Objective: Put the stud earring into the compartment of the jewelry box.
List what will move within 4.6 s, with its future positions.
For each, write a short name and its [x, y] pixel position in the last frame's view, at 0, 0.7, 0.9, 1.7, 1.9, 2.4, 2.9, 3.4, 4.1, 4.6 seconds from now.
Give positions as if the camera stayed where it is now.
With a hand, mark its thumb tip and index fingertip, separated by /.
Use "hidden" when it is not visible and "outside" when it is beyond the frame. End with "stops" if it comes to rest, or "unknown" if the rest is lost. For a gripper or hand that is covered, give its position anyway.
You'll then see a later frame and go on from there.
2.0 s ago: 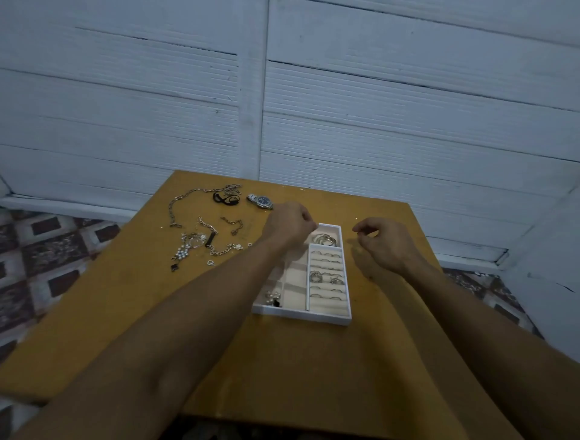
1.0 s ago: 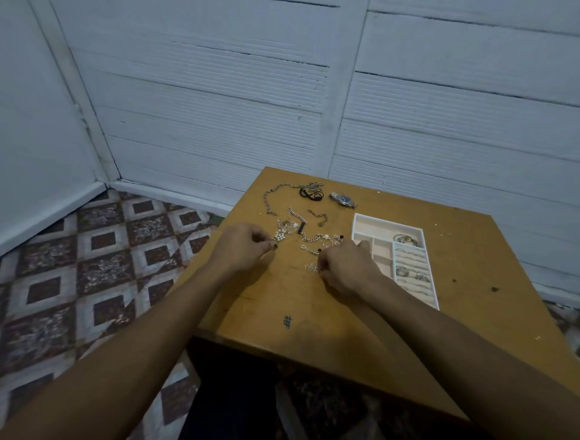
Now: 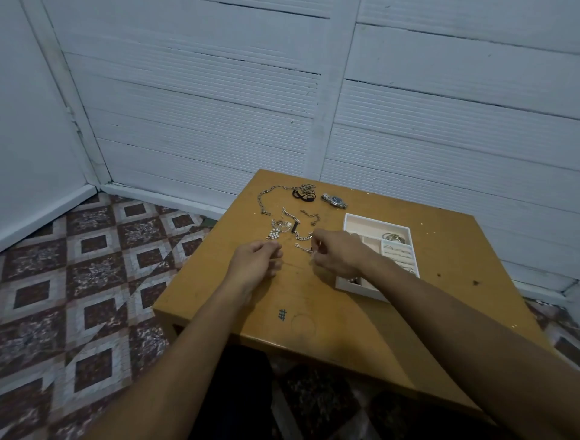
thin gold necklace with round pendant: [314, 255] [345, 253] [348, 262] [362, 279] [368, 276] [379, 286] stops
beaded chain with black clover charm: [274, 233] [274, 233] [274, 233] [274, 233] [274, 233] [274, 233] [274, 233] [274, 233] [270, 243] [272, 246]
left hand: [276, 241]/[282, 247] [320, 247]/[329, 250] [340, 255]/[351, 259] [360, 285]/[359, 272] [369, 280]/[368, 271] [369, 269]/[374, 269] [341, 261]/[345, 261] [259, 253]/[265, 251] [257, 256]/[262, 257] [262, 259]/[268, 259]
right hand: [315, 254]/[315, 253] [351, 253]/[345, 252] [358, 256]/[352, 254] [378, 266]/[376, 265] [383, 269]/[381, 269] [388, 268]/[385, 269] [357, 257]/[355, 258] [282, 231]/[274, 226] [275, 240]/[274, 235] [279, 244]/[273, 242]

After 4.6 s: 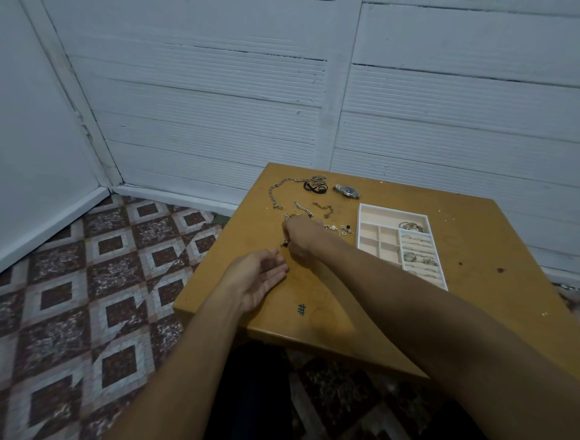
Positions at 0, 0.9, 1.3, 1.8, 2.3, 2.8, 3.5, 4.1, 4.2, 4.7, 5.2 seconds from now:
beaded chain with black clover charm: [286, 240] [363, 234] [394, 264] [411, 268] [399, 256] [397, 258] [387, 277] [377, 277] [373, 273] [369, 266] [369, 269]
left hand: [278, 254]/[284, 253] [338, 253]/[346, 251] [384, 270]/[394, 270] [401, 275]/[408, 272] [380, 264]/[386, 261] [384, 268]/[392, 265] [384, 269]/[395, 271] [370, 259]/[388, 270] [369, 255]/[382, 268] [366, 238]/[364, 265] [336, 237]/[338, 236]
right hand: [293, 238]/[287, 236] [357, 227]/[352, 222] [394, 254]/[392, 250] [424, 263]/[410, 257] [432, 249]/[433, 258] [423, 232]/[416, 239] [397, 255]/[392, 260] [386, 263]/[380, 265] [391, 260]/[385, 262] [399, 256]/[393, 259] [379, 248]/[374, 252]

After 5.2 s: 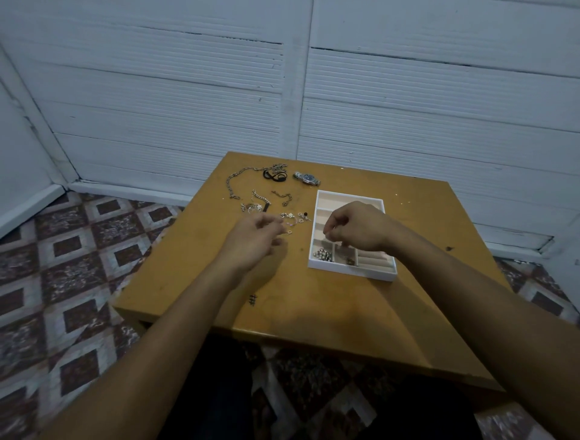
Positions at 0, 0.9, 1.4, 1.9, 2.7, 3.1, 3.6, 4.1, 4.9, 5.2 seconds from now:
hoop earring with pearl: hidden hidden [256, 204] [303, 187] [341, 196] [348, 194] [350, 192] [364, 183] [369, 209] [368, 210]
hoop earring with pearl: [290, 218] [290, 218] [290, 218] [290, 218] hidden hidden hidden [300, 209] [314, 209] [318, 214]
left hand: [282, 224]/[285, 222] [235, 205]/[235, 199] [233, 207]/[233, 203] [274, 209]/[272, 205] [296, 220]/[294, 207] [296, 219]/[294, 208] [297, 218]/[296, 208] [299, 213]/[298, 201] [318, 204]/[318, 199] [316, 207]/[317, 206]
right hand: [329, 233]/[324, 237] [255, 211]/[255, 209] [260, 197]/[259, 197] [304, 175]/[302, 176] [340, 183]/[336, 185] [344, 182]/[341, 184] [349, 181]/[346, 183] [364, 178]/[361, 178] [372, 206]/[368, 206] [372, 207]/[369, 206]

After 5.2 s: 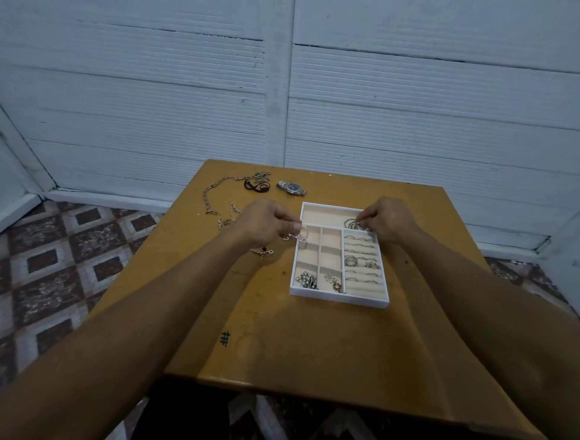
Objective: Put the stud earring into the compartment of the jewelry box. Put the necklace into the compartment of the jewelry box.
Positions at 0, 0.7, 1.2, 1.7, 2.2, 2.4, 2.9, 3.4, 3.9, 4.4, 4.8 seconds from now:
hoop earring with pearl: [301, 233] [341, 219] [366, 224] [366, 224] [354, 224] [354, 224] [354, 224] [354, 224] [354, 224] hidden hidden
thin chain with heart charms: [261, 251] [261, 251] [261, 251] [261, 251] [261, 251] [261, 251] [261, 251] [261, 251] [268, 251] [276, 250] [319, 270]
left hand: [298, 225]/[300, 224] [338, 212]/[339, 211] [363, 217]/[366, 219] [362, 219]/[364, 219] [348, 213]/[350, 213] [310, 209]/[313, 209] [207, 218]/[211, 212] [203, 226]/[207, 220] [226, 237]/[232, 230] [256, 254]/[259, 246] [303, 273]/[304, 254]
right hand: [362, 220]/[359, 219] [374, 212]/[369, 213] [416, 222]/[403, 224] [417, 223]/[402, 225] [389, 222]/[389, 210] [368, 217]/[366, 205] [272, 218]/[270, 212] [251, 252]/[253, 248] [259, 250]/[258, 250] [279, 243]/[276, 250] [324, 269]/[319, 265]

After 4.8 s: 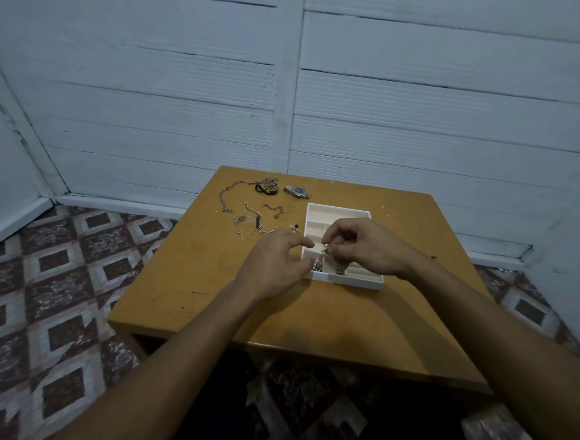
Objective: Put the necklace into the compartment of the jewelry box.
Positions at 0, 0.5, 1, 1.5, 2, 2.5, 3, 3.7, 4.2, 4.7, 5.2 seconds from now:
thin chain with heart charms: [326, 251] [334, 256] [335, 267] [338, 274] [336, 271] [337, 272] [335, 273] [314, 244] stops
left hand: [314, 253]/[314, 238] [315, 249]/[324, 251] [311, 251]/[333, 258] [321, 254]/[343, 264] [319, 252]/[341, 262] [323, 253]/[344, 264] [318, 251]/[336, 262] [309, 217]/[308, 238] [315, 214]/[319, 231] [308, 211]/[315, 222] [243, 219]/[243, 214]
right hand: [331, 250]/[326, 247] [343, 249]/[334, 247] [342, 258]/[333, 254] [336, 256]/[331, 252] [327, 243]/[326, 250] [331, 249]/[323, 256] [343, 247]/[332, 247] [338, 244]/[335, 247] [331, 238]/[328, 239] [331, 236]/[327, 235] [298, 220]/[293, 210]

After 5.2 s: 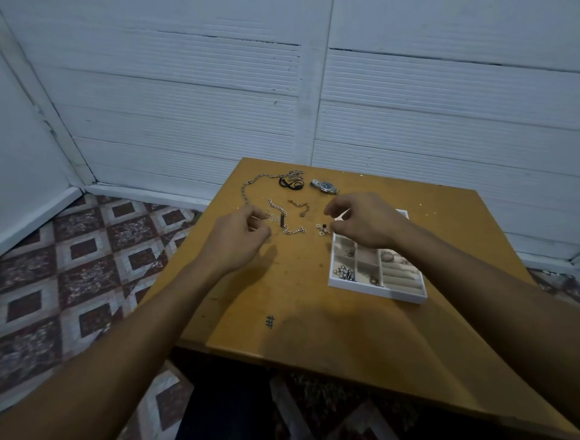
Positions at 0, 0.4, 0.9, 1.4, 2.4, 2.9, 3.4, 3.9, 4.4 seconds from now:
silver chain bracelet with black bar: [282, 220] [282, 220] [282, 220] [290, 225] [307, 177] [309, 182] [300, 242] [317, 269] [314, 269]
left hand: [268, 221]/[268, 215] [262, 222]/[258, 207] [275, 229]/[274, 217] [286, 231]/[286, 213] [293, 202]/[324, 215] [300, 222]/[331, 227] [299, 232]/[323, 229] [318, 243]/[336, 242] [317, 250]/[323, 246]
right hand: [329, 222]/[323, 210] [303, 220]/[297, 217] [300, 233]/[302, 227] [309, 204]/[305, 211] [323, 119]/[315, 130] [328, 122]/[319, 134] [314, 198]/[313, 209] [318, 235]/[312, 239] [321, 245]/[314, 245]

